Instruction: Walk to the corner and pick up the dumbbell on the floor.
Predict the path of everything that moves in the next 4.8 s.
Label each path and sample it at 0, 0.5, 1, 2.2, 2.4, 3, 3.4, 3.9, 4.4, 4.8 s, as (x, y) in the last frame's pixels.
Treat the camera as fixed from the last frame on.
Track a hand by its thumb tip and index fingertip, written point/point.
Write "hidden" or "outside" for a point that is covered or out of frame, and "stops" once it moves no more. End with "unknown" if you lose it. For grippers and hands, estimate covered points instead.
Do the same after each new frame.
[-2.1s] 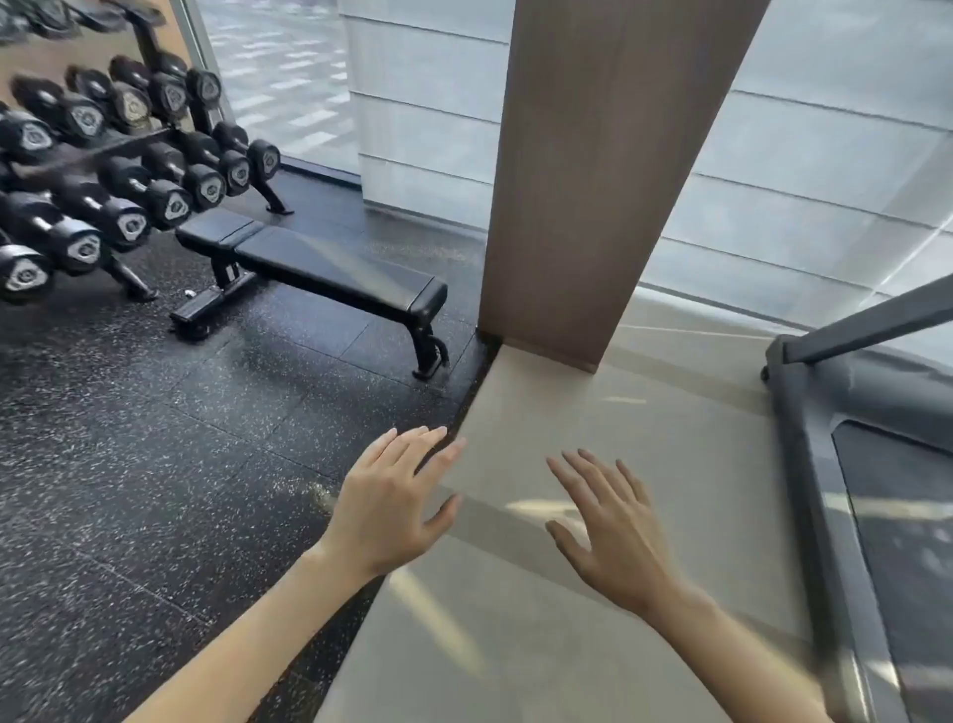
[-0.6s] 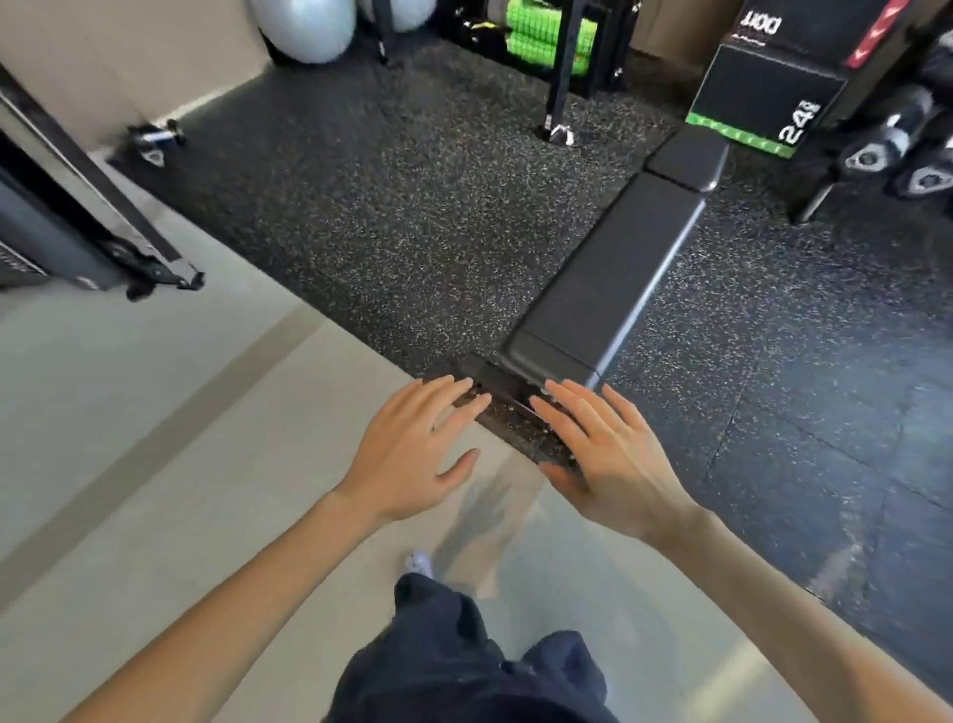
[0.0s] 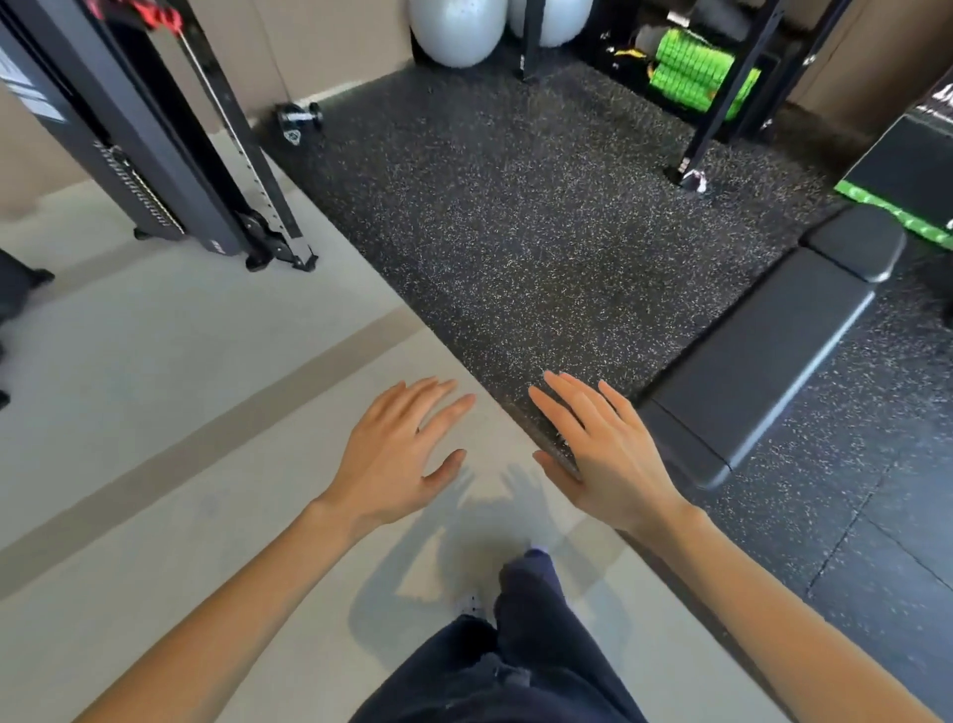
left hand: (458, 446)/(462, 400) (406, 305)/(404, 279) (398, 156)/(396, 136) (354, 2)/outside outside outside outside outside outside outside
right hand: (540, 451)/(539, 394) (475, 300)/(468, 269) (451, 146)/(444, 118) outside outside outside outside outside outside outside

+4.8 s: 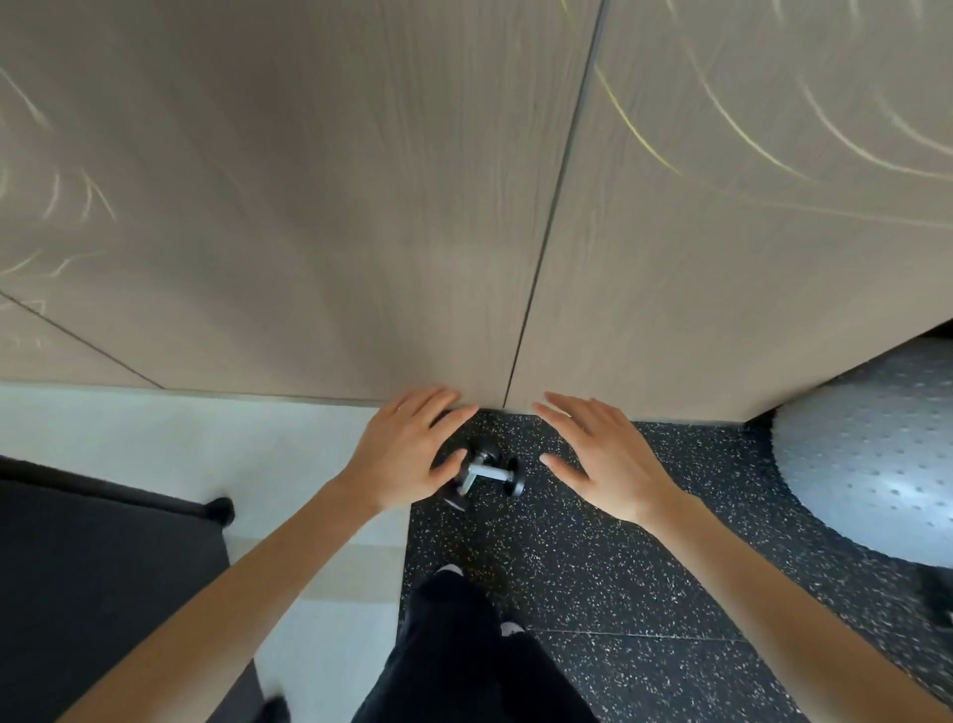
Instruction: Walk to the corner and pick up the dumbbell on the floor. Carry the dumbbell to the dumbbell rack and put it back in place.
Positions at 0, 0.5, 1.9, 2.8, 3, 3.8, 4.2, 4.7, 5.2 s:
small black dumbbell with chrome handle: (491, 473) (491, 473) (512, 485) (640, 719) outside outside hidden hidden hidden
left hand: (460, 448)/(464, 411) (454, 439)/(455, 420) (441, 479)/(442, 463) (551, 522)/(579, 494) (573, 617)/(614, 600) outside outside unknown
right hand: (544, 452)/(540, 410) (511, 442)/(509, 414) (489, 481)/(495, 473) (605, 644)/(635, 641) outside outside unknown

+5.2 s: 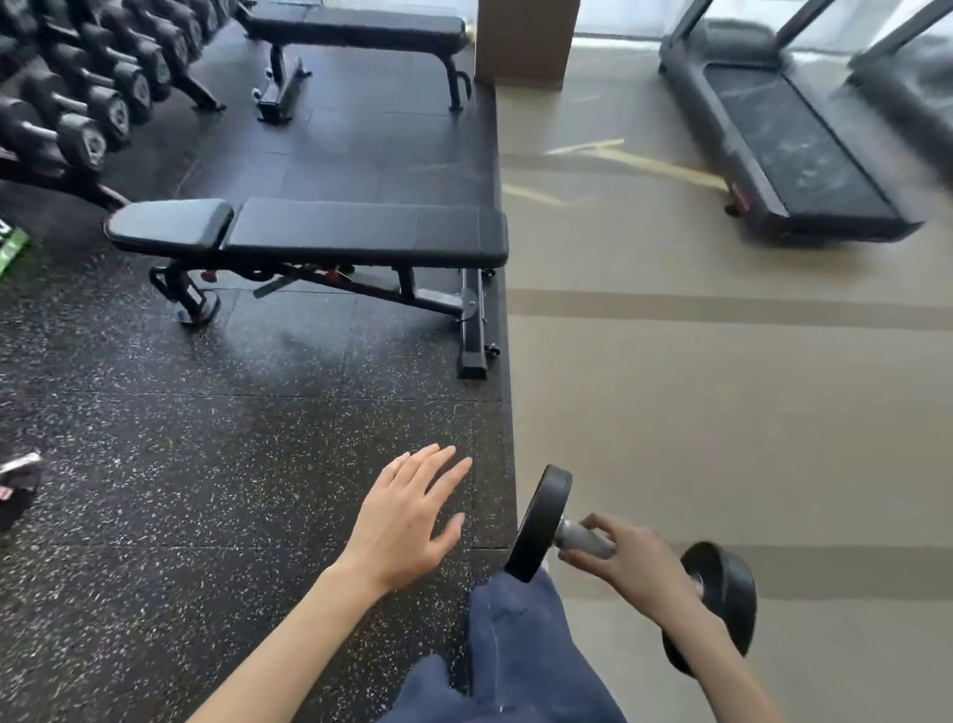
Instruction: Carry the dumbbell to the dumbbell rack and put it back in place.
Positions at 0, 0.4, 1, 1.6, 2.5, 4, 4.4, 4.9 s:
small black dumbbell with chrome handle: (628, 561) (686, 367) (639, 206) (648, 122) (627, 21) outside outside outside
left hand: (460, 514)/(462, 464) (554, 343)/(549, 315) (545, 185)/(542, 172) (572, 119)/(564, 116) (567, 20)/(559, 20) outside outside outside
right hand: (559, 552)/(576, 540) (630, 363)/(641, 362) (597, 205)/(604, 208) (617, 123)/(622, 127) (603, 24)/(606, 28) outside outside outside

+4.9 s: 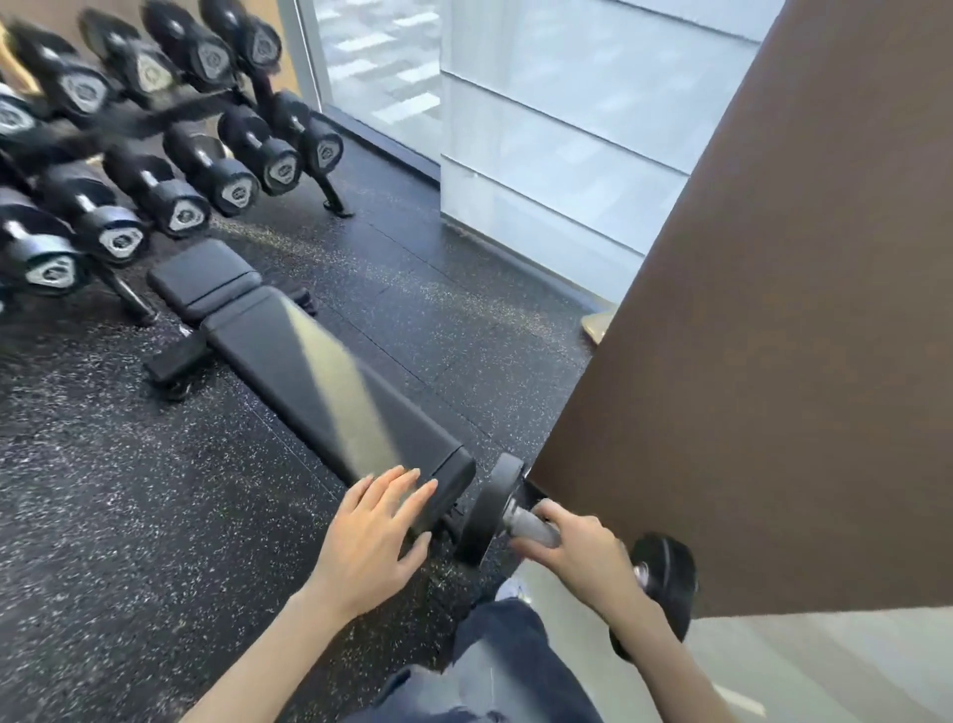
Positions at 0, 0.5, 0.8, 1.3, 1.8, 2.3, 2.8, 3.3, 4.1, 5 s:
small black dumbbell with chrome handle: (575, 549) (573, 395) (530, 315) (468, 217) (467, 180) (458, 118) (418, 53) outside outside outside
left hand: (425, 536)/(426, 493) (449, 418)/(439, 392) (434, 344)/(423, 328) (394, 246)/(381, 237) (398, 213)/(388, 207) (395, 145)/(387, 143) (362, 73)/(354, 80) (300, 9)/(290, 11) outside outside
right hand: (509, 537)/(530, 523) (519, 409)/(532, 399) (488, 334)/(498, 328) (433, 235)/(443, 236) (437, 200)/(445, 201) (432, 134)/(438, 139) (397, 70)/(404, 76) (339, 7)/(344, 13) outside outside

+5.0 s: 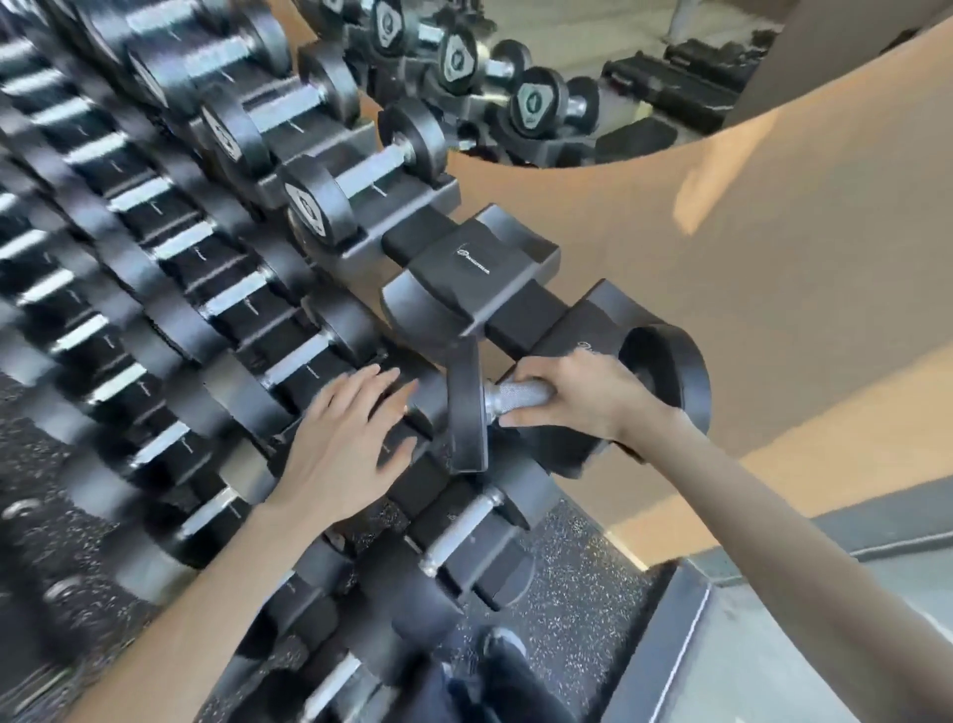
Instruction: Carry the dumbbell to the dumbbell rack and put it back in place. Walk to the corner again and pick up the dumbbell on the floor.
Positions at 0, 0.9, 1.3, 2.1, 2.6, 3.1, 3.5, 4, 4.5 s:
small black dumbbell with chrome handle: (573, 391) (513, 246) (480, 224) (483, 247) hidden hidden hidden hidden hidden
left hand: (408, 435)/(402, 391) (447, 330)/(417, 315) (442, 330)/(410, 314) (376, 517)/(317, 503) outside outside outside unknown
right hand: (499, 422)/(521, 391) (468, 290)/(463, 273) (438, 268)/(452, 252) (416, 386)/(377, 341) outside outside outside unknown

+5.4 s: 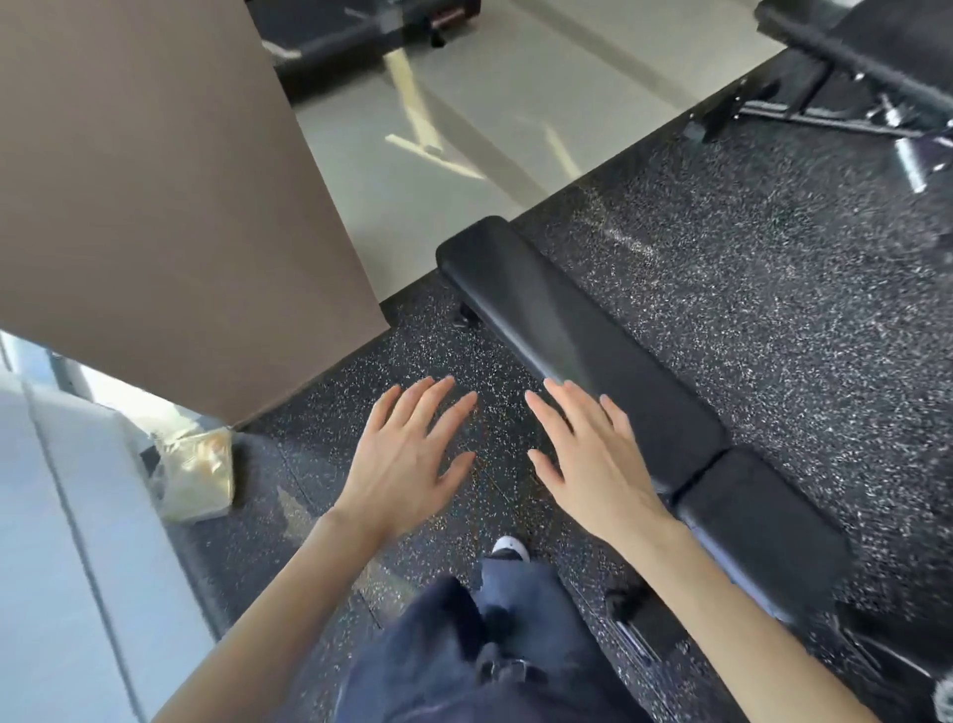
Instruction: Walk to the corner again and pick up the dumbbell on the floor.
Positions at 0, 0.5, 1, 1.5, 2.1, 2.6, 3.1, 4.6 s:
left hand: (469, 452)/(465, 398) (460, 265)/(460, 236) (433, 135)/(444, 117) (479, 56)/(489, 48) (525, 14)/(539, 17) outside outside outside
right hand: (537, 457)/(538, 398) (516, 288)/(521, 243) (479, 163)/(492, 122) (514, 100)/(531, 63) (544, 57)/(570, 31) outside outside outside

